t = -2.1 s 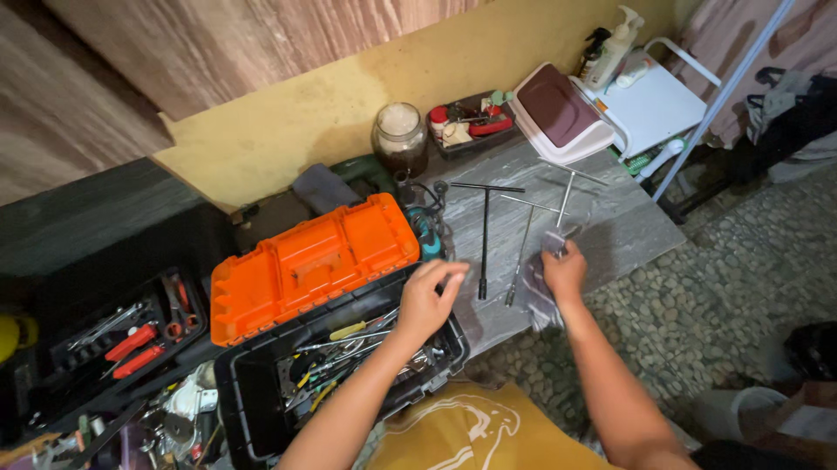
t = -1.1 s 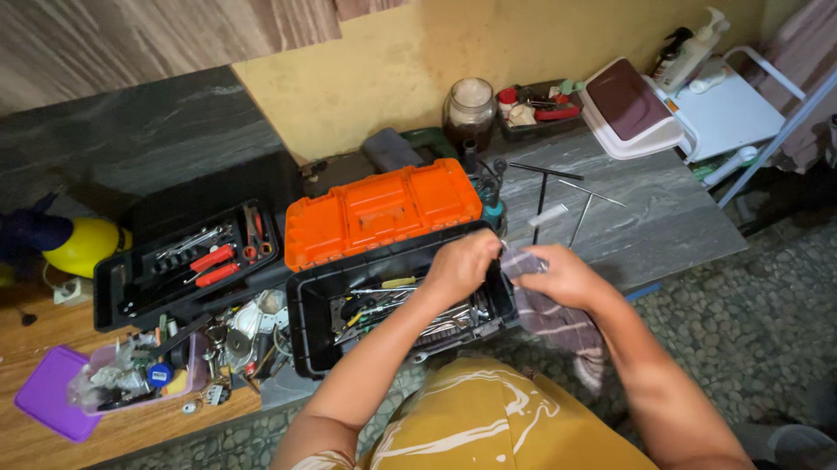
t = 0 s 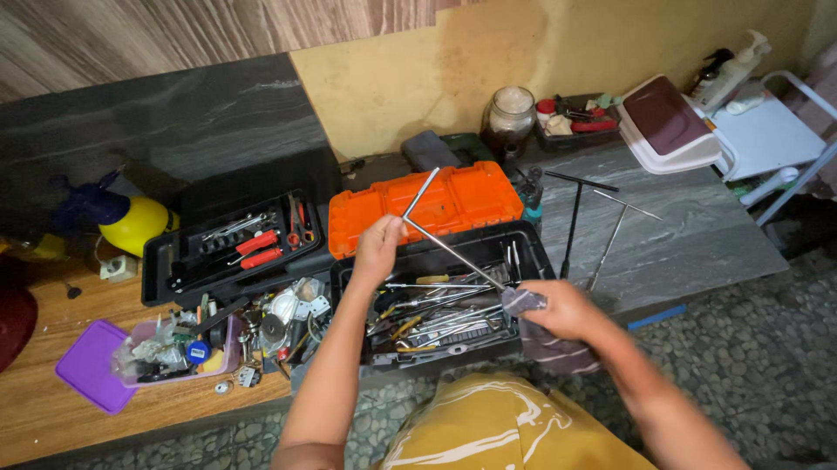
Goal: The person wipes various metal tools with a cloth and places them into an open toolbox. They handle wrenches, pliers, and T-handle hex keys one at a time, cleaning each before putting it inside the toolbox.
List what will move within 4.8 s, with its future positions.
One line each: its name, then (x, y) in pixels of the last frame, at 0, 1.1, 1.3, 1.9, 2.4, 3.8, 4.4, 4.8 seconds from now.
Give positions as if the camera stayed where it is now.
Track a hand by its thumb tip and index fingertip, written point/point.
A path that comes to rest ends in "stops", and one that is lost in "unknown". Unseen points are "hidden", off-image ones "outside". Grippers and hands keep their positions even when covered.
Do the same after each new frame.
purple striped cloth: (545, 332) (477, 274) (493, 280) (498, 272) (610, 286) (627, 311) (636, 307) (647, 307)
silver T-handle wrench: (452, 252) (462, 263) (472, 260) (475, 230) (453, 253) (471, 300) (480, 305) (497, 299)
left hand: (392, 220)/(399, 231) (472, 289)/(484, 283) (474, 291)/(473, 288) (475, 252)/(469, 254) (461, 248)/(456, 260) (514, 269)/(501, 282) (510, 262)/(499, 275) (520, 265)/(499, 276)
right hand: (521, 313)/(513, 298) (461, 252)/(467, 221) (482, 237)/(476, 235) (493, 245)/(495, 231) (622, 245)/(627, 240) (637, 281)/(636, 274) (643, 276)/(641, 270) (665, 277)/(661, 276)

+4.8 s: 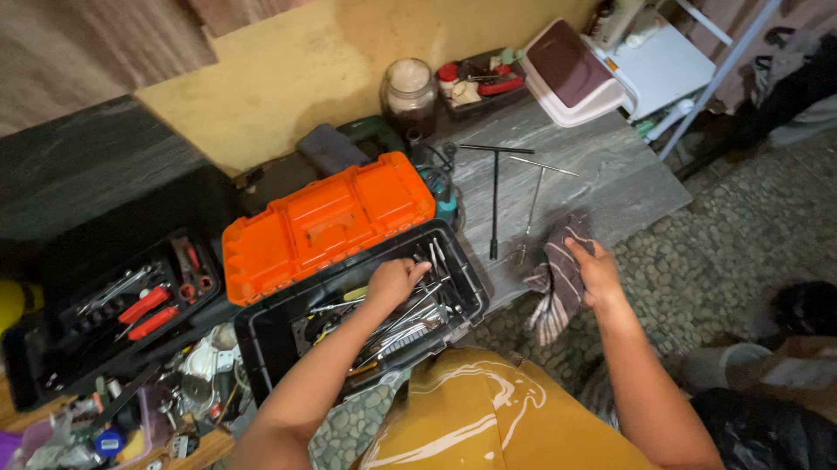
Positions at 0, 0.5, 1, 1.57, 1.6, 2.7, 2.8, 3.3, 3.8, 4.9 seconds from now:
purple striped cloth: (558, 274) (527, 259) (521, 249) (550, 256) (550, 259) (522, 255) (539, 259) (526, 257) (569, 262) (566, 284)
silver T-handle wrench: (532, 209) (531, 196) (534, 193) (526, 194) (521, 200) (517, 245) (514, 246) (521, 250) (525, 250) (560, 239)
left hand: (429, 265)/(412, 278) (455, 248)/(447, 262) (467, 255)/(458, 266) (465, 194)/(455, 165) (466, 194)/(456, 165) (493, 234)/(489, 246) (481, 228)/(480, 243) (499, 240)/(497, 250) (478, 223)/(478, 245) (546, 234)/(538, 228)
right hand: (569, 241)/(566, 240) (518, 222)/(538, 218) (521, 221)/(533, 218) (547, 249)/(553, 226) (548, 253)/(552, 230) (514, 253)/(524, 235) (530, 260)/(541, 243) (519, 263)/(530, 240) (567, 266)/(571, 248) (544, 243)/(538, 242)

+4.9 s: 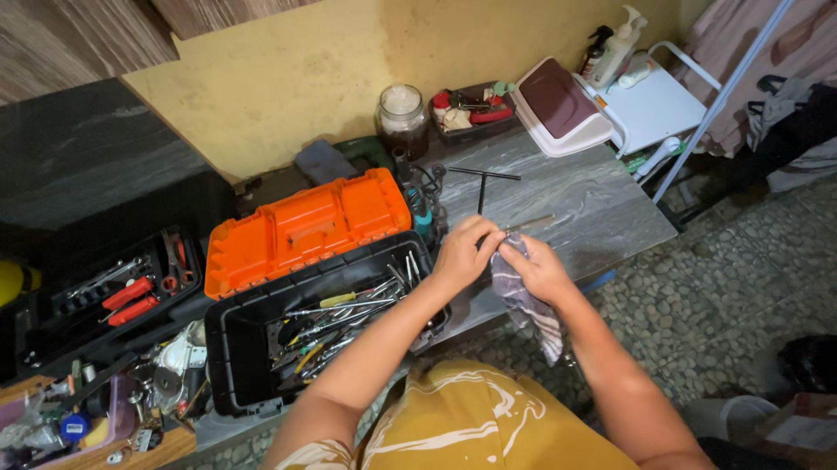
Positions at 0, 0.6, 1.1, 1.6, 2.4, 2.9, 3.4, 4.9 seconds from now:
purple striped cloth: (523, 290) (538, 257) (566, 250) (515, 255) (509, 295) (509, 266) (496, 273) (500, 295)
silver T-handle wrench: (510, 240) (546, 243) (474, 251) (463, 285) (440, 253) (328, 294) (341, 326) (359, 330)
left hand: (501, 237)/(495, 232) (512, 290)/(506, 275) (430, 282)/(427, 279) (409, 305)/(409, 300) (385, 283)/(385, 274) (285, 331)/(286, 322) (300, 353)/(301, 351) (395, 268)/(387, 296)
right hand: (504, 249)/(500, 249) (583, 203)/(563, 213) (557, 217)/(556, 199) (505, 215)/(508, 218) (509, 224)/(499, 239) (516, 215)/(514, 219) (497, 227)/(495, 233) (506, 251)/(502, 253)

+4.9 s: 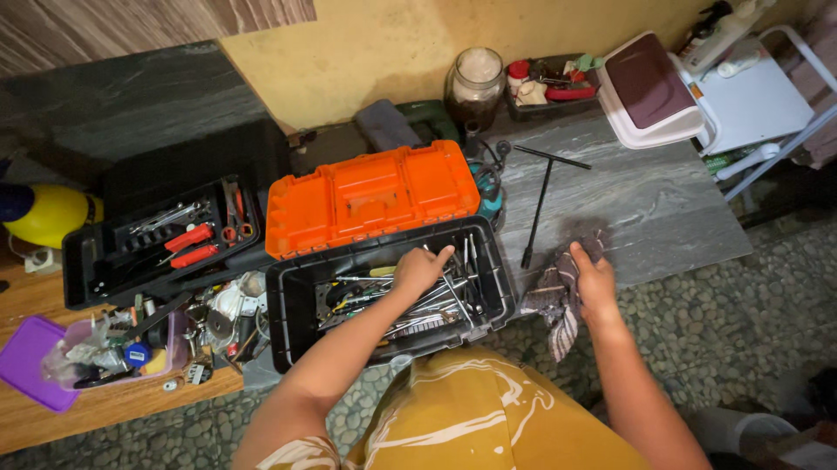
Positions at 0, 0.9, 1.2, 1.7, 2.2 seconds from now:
left hand: (453, 249)/(440, 275) (459, 255)/(466, 264) (459, 252)/(467, 264) (455, 255)/(448, 258) (447, 252)/(447, 269)

